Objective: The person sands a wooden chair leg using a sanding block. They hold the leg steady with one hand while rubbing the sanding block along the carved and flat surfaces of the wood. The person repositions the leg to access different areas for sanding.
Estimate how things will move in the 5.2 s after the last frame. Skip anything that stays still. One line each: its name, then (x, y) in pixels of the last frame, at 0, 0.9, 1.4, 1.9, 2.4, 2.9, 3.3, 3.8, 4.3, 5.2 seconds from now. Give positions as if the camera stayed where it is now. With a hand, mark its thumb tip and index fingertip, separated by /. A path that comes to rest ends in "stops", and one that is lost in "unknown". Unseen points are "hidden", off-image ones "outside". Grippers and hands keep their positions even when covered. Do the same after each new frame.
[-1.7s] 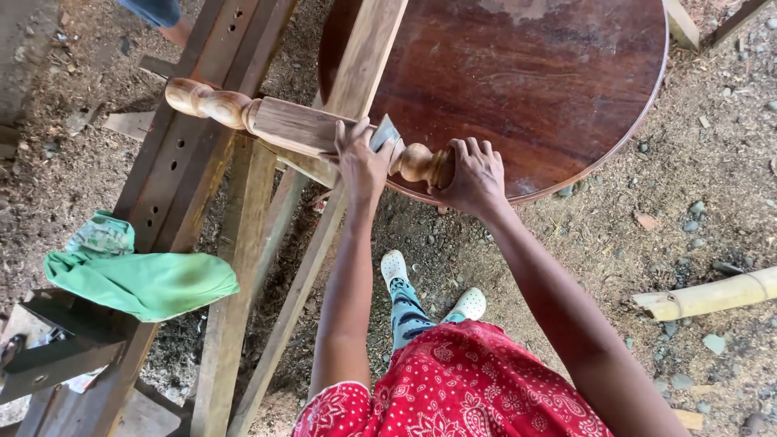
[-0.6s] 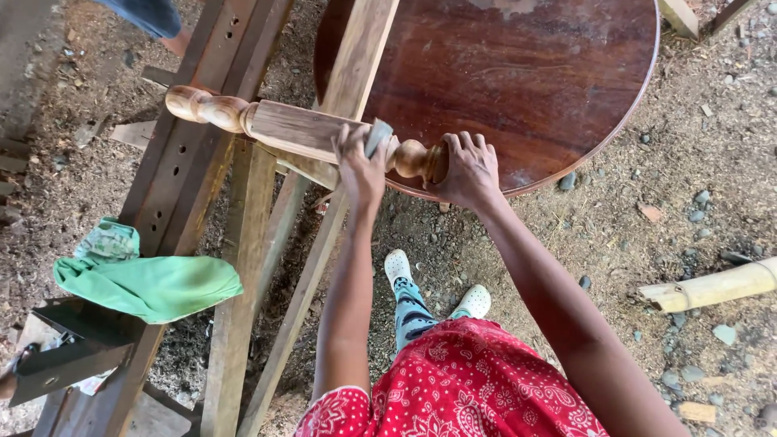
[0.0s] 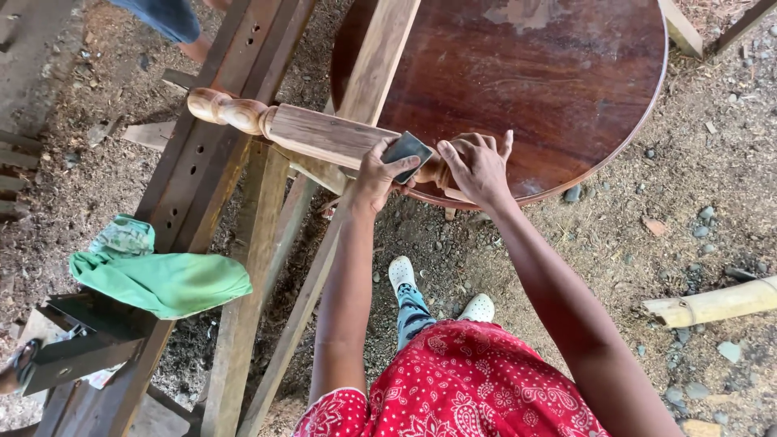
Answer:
gray sanding block: (407, 155) (397, 148) (397, 156) (418, 121) (403, 150) (408, 145) (416, 110) (409, 135) (414, 118) (411, 111)
left hand: (415, 158)/(408, 143) (394, 148)/(387, 141) (399, 155)/(390, 143) (404, 131)/(407, 136) (409, 147)/(403, 146) (411, 150)/(400, 147) (412, 124)/(406, 128) (410, 139)/(403, 140) (395, 130)/(402, 137) (400, 122)/(401, 122)
right hand: (438, 146)/(443, 153) (455, 155)/(475, 161) stops

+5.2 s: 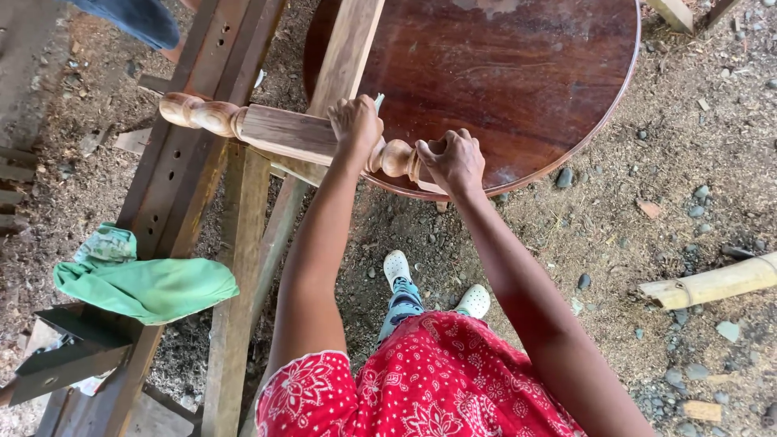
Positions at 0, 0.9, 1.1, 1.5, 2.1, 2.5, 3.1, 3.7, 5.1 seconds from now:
gray sanding block: (378, 104) (383, 106) (379, 106) (362, 168) (357, 165) (358, 170) (351, 186) (354, 194) (337, 190)
carved wooden chair leg frame: (305, 137) (304, 135) (300, 135) (304, 140) (294, 141) (295, 143) (291, 145) (288, 154) (290, 148)
left hand: (367, 116)/(367, 116) (373, 119)/(373, 124) (371, 122)/(370, 124) (362, 158)/(355, 155) (360, 156)/(352, 149) (361, 162)/(355, 158) (353, 177)/(347, 167) (355, 182)/(350, 188) (343, 189)/(341, 184)
right hand: (417, 145)/(440, 154) (417, 145)/(440, 154) (416, 144)/(440, 154) (415, 147)/(440, 159) (411, 148)/(437, 158) (411, 149)/(435, 160) (407, 153)/(432, 165) (400, 159)/(426, 168) (402, 159)/(428, 168)

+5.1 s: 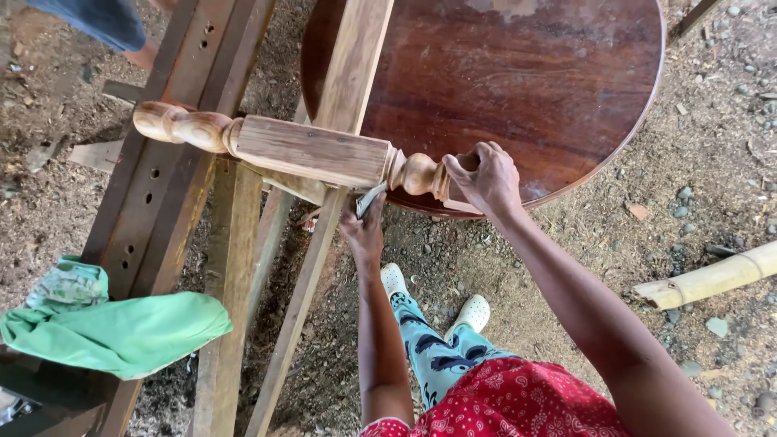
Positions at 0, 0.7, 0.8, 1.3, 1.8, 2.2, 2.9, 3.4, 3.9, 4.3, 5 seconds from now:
gray sanding block: (370, 199) (376, 192) (376, 205) (392, 182) (398, 190) (401, 181) (407, 142) (402, 142) (393, 102) (359, 112) (374, 139)
carved wooden chair leg frame: (321, 154) (325, 155) (326, 153) (330, 152) (332, 153) (334, 151) (333, 142) (333, 143) (334, 140) (321, 134) (329, 153)
left hand: (379, 197)/(374, 193) (384, 189)/(373, 182) (383, 201)/(377, 196) (397, 185)/(388, 180) (397, 185)/(388, 174) (403, 176)/(395, 169) (398, 154)/(396, 155) (396, 157)/(389, 149) (389, 117)/(382, 120) (362, 98)/(358, 107) (381, 130)/(378, 140)
right hand: (445, 162)/(472, 172) (448, 159)/(476, 170) (448, 159)/(474, 170) (450, 155)/(476, 165) (451, 154)/(476, 164) (452, 153)/(477, 161) (454, 148)/(477, 158) (455, 149)/(475, 160) (456, 147)/(477, 158) (402, 164)/(408, 127) (415, 171)/(424, 154)

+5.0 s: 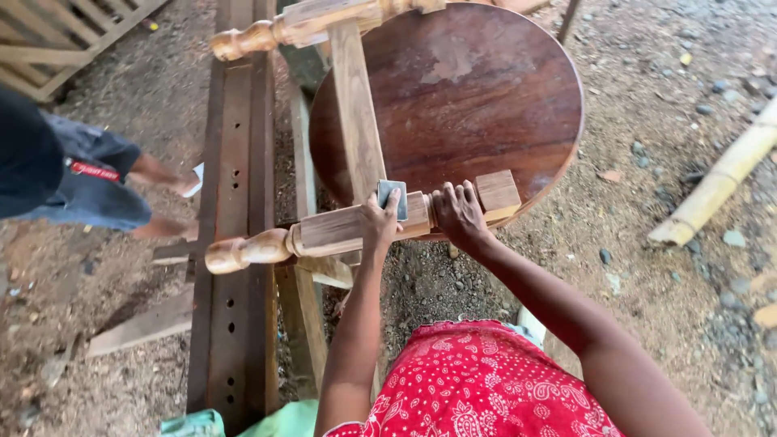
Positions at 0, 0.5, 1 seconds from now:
right hand: (437, 209)/(439, 193) (440, 236)/(441, 210) (467, 223)/(465, 190)

